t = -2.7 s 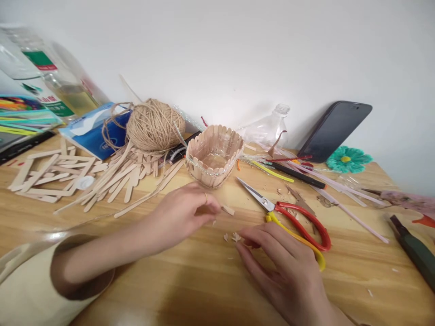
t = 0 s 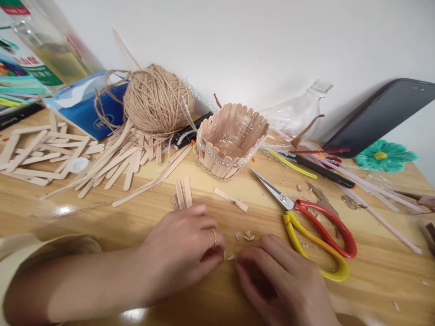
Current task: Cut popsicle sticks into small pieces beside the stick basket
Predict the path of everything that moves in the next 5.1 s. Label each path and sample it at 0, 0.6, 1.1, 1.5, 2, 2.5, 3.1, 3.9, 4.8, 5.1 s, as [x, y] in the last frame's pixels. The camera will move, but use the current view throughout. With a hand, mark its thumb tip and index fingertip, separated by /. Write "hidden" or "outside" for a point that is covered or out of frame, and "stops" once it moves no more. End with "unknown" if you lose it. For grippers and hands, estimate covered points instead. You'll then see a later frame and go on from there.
left hand: [222, 246]/[216, 254] [225, 245]/[218, 255] [225, 246]/[218, 257] [224, 245]/[219, 254] [227, 247]/[221, 253] [228, 249]/[222, 255] [226, 248]/[220, 255] [226, 246]/[220, 257] [229, 245]/[225, 254] [230, 238]/[226, 247]
right hand: [244, 256]/[237, 265] [238, 252]/[232, 262] [239, 254]/[232, 262] [238, 253]/[232, 260] [238, 252]/[234, 261] [251, 248]/[246, 255] [246, 255]/[239, 267] [243, 255]/[235, 264] [241, 254]/[233, 261] [260, 239]/[252, 242]

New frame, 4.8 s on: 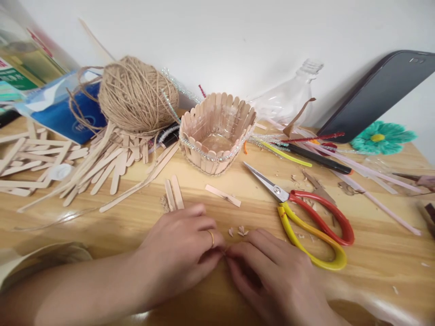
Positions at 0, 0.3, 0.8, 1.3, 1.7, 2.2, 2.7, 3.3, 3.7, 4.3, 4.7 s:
left hand: [222, 242]/[219, 252] [222, 235]/[220, 244] [224, 231]/[222, 239] [223, 231]/[222, 239] [224, 232]/[222, 240] [224, 235]/[222, 241] [219, 232]/[218, 243] [223, 232]/[220, 241] [223, 232]/[221, 242] [222, 227]/[222, 236] [222, 227]/[221, 236]
right hand: [234, 250]/[227, 258] [252, 234]/[245, 237] [241, 232]/[233, 237] [241, 233]/[233, 240] [248, 230]/[240, 234] [254, 231]/[246, 235] [242, 251]/[233, 262] [247, 248]/[237, 256] [259, 246]/[246, 241] [253, 241]/[244, 241] [250, 241]/[243, 244]

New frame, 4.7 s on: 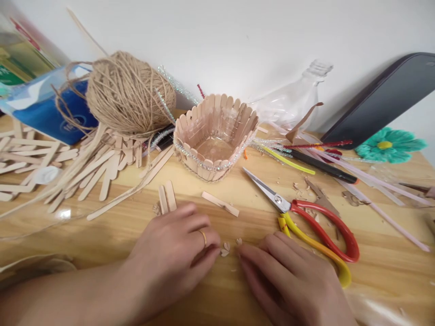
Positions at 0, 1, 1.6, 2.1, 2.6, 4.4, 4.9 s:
scissors with red and yellow handles: [299, 220] [299, 220] [299, 220] [299, 220] [299, 220] [291, 215] [334, 226]
left hand: [218, 240]/[216, 249] [218, 242]/[216, 253] [222, 314]/[213, 325] [227, 311]/[206, 317] [215, 320]/outside unknown
right hand: [248, 256]/[240, 258] [247, 265]/[242, 275] [243, 266]/[242, 277] [242, 268]/[243, 276] [255, 256]/[249, 261] [309, 248]/[315, 212] [352, 251]/[353, 230]

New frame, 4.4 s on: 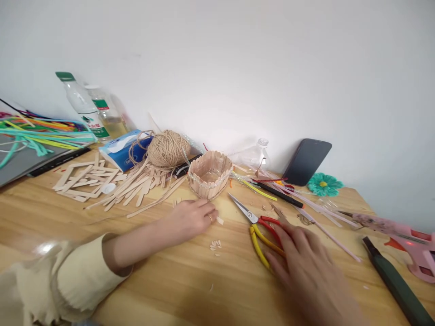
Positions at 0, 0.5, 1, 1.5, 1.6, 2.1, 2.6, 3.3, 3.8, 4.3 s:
scissors with red and yellow handles: [260, 228] [285, 235] [361, 239] [373, 237] [395, 241] [430, 258] outside [270, 232] [267, 233] [268, 237]
short popsicle stick: hidden hidden [228, 201] [231, 208] [231, 206] [233, 193] [235, 197] [240, 194] [243, 198] [244, 200]
right hand: [269, 248]/[273, 224] [290, 246]/[291, 233] [356, 229]/[320, 229] [370, 230]/[332, 222] [383, 233]/[345, 222] [385, 239]/[367, 237] [415, 239]/[384, 248] [255, 238]/[258, 233] [257, 239]/[260, 239] [260, 244]/[259, 243]

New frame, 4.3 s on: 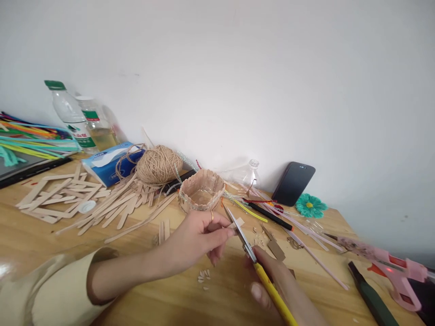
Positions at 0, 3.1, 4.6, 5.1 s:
scissors with red and yellow handles: [258, 268] [261, 281] hidden [263, 276]
short popsicle stick: [235, 225] [243, 239] [241, 241] [241, 238]
left hand: [235, 231]/[232, 242] [239, 248]/[235, 262] [240, 246]/[234, 260] [241, 246]/[235, 255]
right hand: [250, 282]/[249, 274] [236, 288]/[238, 270] unknown

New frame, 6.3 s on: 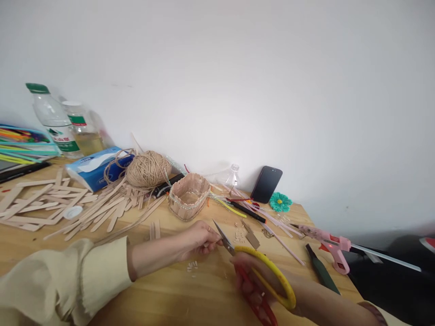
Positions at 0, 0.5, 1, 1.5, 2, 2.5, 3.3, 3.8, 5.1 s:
scissors with red and yellow handles: [251, 271] [254, 273] [271, 272] [291, 271] [288, 270] [285, 261] [244, 221] [246, 231] [248, 227]
short popsicle stick: [222, 240] [225, 240] [227, 228] [228, 219] [228, 219] [228, 219] hidden hidden hidden
small square piece of popsicle stick: hidden hidden hidden hidden hidden [232, 208] [218, 224] [219, 227] [221, 232]
left hand: [229, 237]/[222, 244] [228, 239]/[225, 248] [223, 239]/[220, 250] [228, 209]/[229, 208] [219, 206]/[220, 198] [230, 210]/[232, 213] [220, 221]/[217, 223] [222, 223]/[215, 233] [221, 231]/[218, 233]
right hand: [232, 257]/[240, 283] [237, 266]/[246, 283] unknown

